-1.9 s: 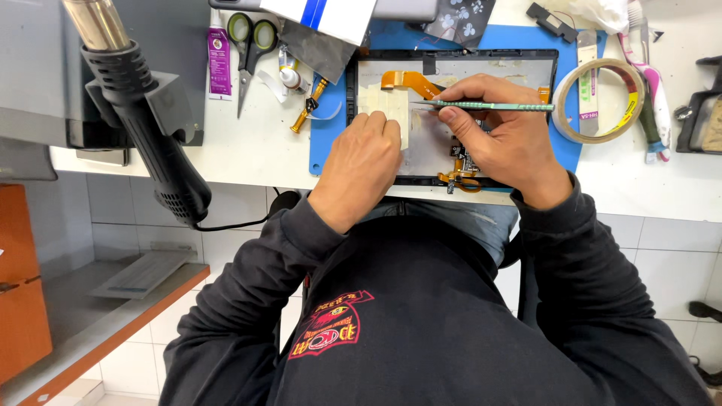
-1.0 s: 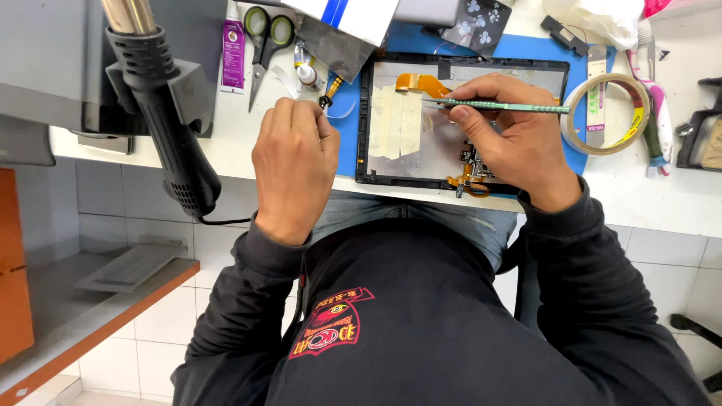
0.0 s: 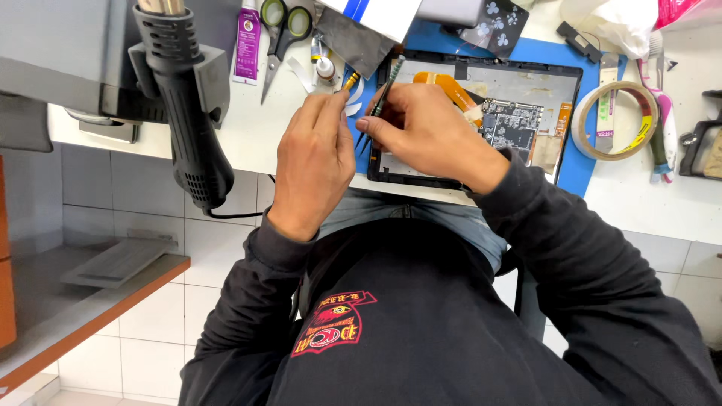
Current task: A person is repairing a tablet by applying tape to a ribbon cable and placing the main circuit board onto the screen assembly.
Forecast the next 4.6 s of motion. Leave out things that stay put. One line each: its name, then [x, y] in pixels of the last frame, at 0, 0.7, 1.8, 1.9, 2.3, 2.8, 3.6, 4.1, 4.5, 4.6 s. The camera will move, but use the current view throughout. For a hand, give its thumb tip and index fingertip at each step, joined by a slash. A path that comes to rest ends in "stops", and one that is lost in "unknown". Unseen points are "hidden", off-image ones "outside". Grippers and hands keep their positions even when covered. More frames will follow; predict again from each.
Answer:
green metal tweezers: [381, 99] [349, 102] [366, 99] stops
main circuit board: [510, 129] [510, 129] [521, 140] [520, 139] [524, 144] [525, 121] [426, 110] [421, 113] [410, 127] [406, 128]
left hand: [338, 114]/[348, 90] [340, 127]/[343, 115] [472, 163]/[464, 160] [473, 167]/[465, 159] [465, 154]/[460, 137] [468, 140]/[463, 89] [377, 132]/[378, 97] [392, 154]/[390, 128] [377, 159]/[379, 146] [375, 158]/[374, 147]
right hand: [371, 120]/[370, 121] [374, 122]/[356, 102] [510, 172]/[522, 103] [509, 183]/[517, 104] [510, 173]/[510, 87] [510, 102]/[501, 87] [443, 85]/[425, 57] [439, 88]/[427, 68] [427, 101]/[415, 84] [426, 103]/[413, 86]

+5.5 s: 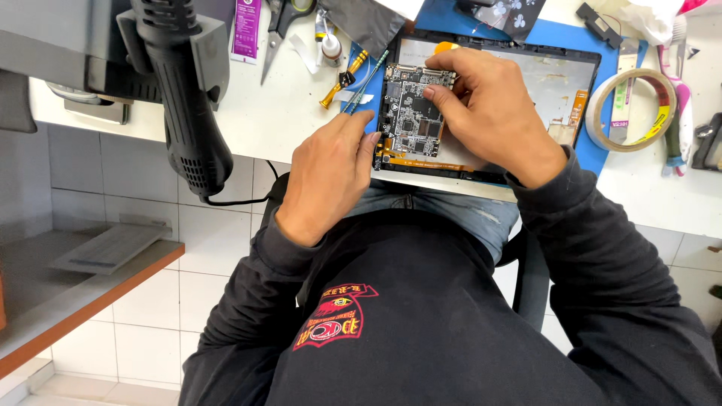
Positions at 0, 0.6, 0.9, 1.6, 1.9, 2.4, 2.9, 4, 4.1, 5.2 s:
left hand: [373, 136]/[372, 119] [422, 142]/[391, 84] [426, 160]/[399, 85] [388, 120]/[387, 79] [372, 111]/[374, 71] [372, 119]/[371, 82] [372, 128]/[375, 101] [374, 144]/[374, 142] [374, 145]/[373, 142] [384, 167]/[383, 146]
right hand: [430, 89]/[429, 67] [449, 106]/[434, 65] [443, 116]/[432, 64] [436, 163]/[423, 87] [434, 163]/[429, 94] [434, 157]/[432, 94] [431, 159]/[431, 95] [428, 155]/[432, 95] [426, 155]/[432, 95] [424, 148]/[436, 107]

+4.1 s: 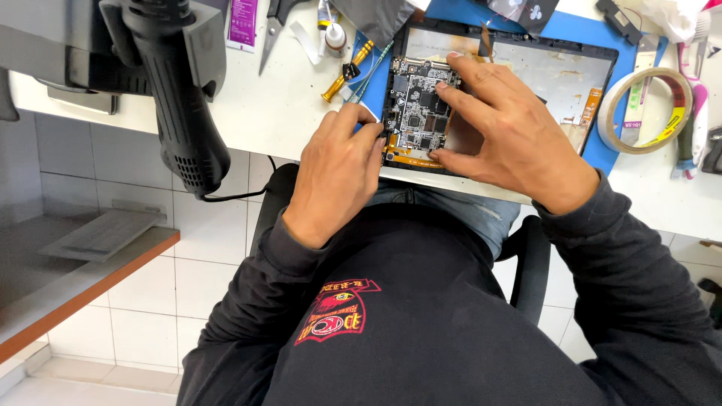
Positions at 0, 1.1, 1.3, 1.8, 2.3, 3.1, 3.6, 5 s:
wide orange ribbon cable: [485, 39] [454, 52] [452, 53] [448, 51] [443, 50] [442, 53] [440, 53] [436, 54]
left hand: [377, 141]/[377, 139] [388, 165]/[387, 143] [388, 162]/[384, 151] [389, 162]/[383, 149] [390, 160]/[384, 150] [396, 161]/[383, 151] [396, 161]/[384, 151] [405, 170]/[392, 143]
right hand: [432, 153]/[441, 90] [429, 146]/[445, 104] [428, 145]/[450, 111] [431, 147]/[446, 98] [428, 147]/[442, 95] [429, 148]/[439, 100] [432, 148]/[439, 101] [428, 147]/[435, 104]

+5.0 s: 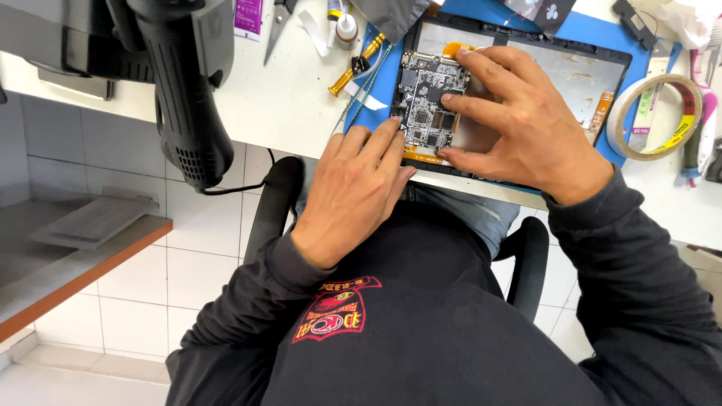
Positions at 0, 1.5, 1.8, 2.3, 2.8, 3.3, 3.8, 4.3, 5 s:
wide orange ribbon cable: [456, 51] [459, 50] [465, 50] [454, 54] [507, 58] [493, 84] [488, 91] [490, 86] [485, 77]
left hand: [411, 169]/[399, 140] [414, 169]/[401, 135] [416, 166]/[402, 135] [416, 168]/[403, 132] [399, 135]/[399, 121] [429, 159]/[414, 124] [431, 155]/[414, 121] [374, 132]/[385, 99] [384, 148]/[403, 121]
right hand: [436, 146]/[446, 102] [438, 149]/[446, 101] [448, 118]/[461, 81] [472, 47]/[470, 47] [485, 67]/[493, 30] [462, 85]/[468, 66] [458, 86]/[460, 67] [475, 76]/[460, 62] [455, 83]/[462, 63]

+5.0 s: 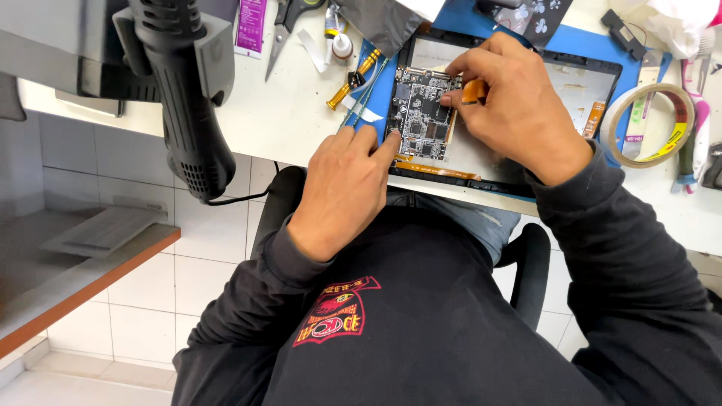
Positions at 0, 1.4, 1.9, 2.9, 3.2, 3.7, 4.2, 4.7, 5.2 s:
wide orange ribbon cable: [475, 90] [484, 78] [485, 79] [489, 90] stops
left hand: [378, 160]/[396, 134] [379, 170]/[372, 172] [360, 168]/[380, 168] [370, 171]/[383, 168] [372, 167]/[383, 162] [376, 166]/[380, 165] [375, 166]/[383, 168] [380, 167]/[384, 169] [385, 168]/[380, 170]
right hand: [446, 96]/[452, 77] [455, 100]/[465, 58] [456, 99]/[465, 58] [417, 168]/[422, 153] [413, 167]/[418, 153] [412, 169]/[415, 154] [413, 168]/[417, 151] [412, 169]/[417, 153] [411, 175]/[418, 160]

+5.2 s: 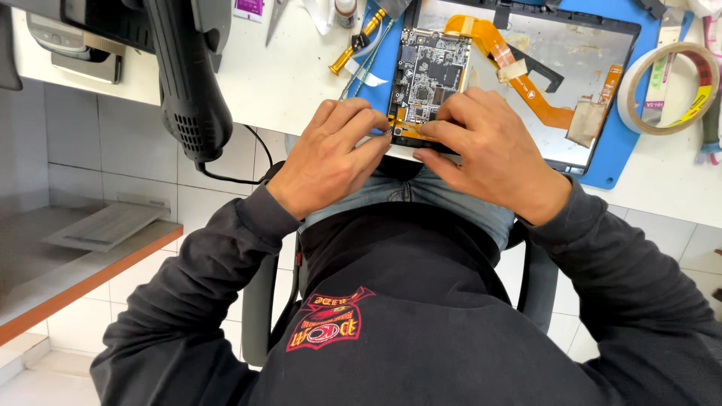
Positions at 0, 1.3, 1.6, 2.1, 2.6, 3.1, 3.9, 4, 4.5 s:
left hand: [387, 135]/[382, 139] [375, 133]/[378, 137] [389, 140]/[372, 143] [368, 128]/[378, 136] [378, 139]/[373, 142] [381, 153]/[384, 138] [383, 148]/[385, 136] [381, 152]/[385, 136] [382, 154]/[381, 139]
right hand: [415, 150]/[423, 132] [416, 142]/[424, 144] [427, 143]/[431, 125] [450, 128]/[456, 109] [471, 112]/[471, 98] [462, 111]/[462, 97] [472, 141]/[489, 124] [467, 145]/[488, 129] [425, 138]/[460, 124]

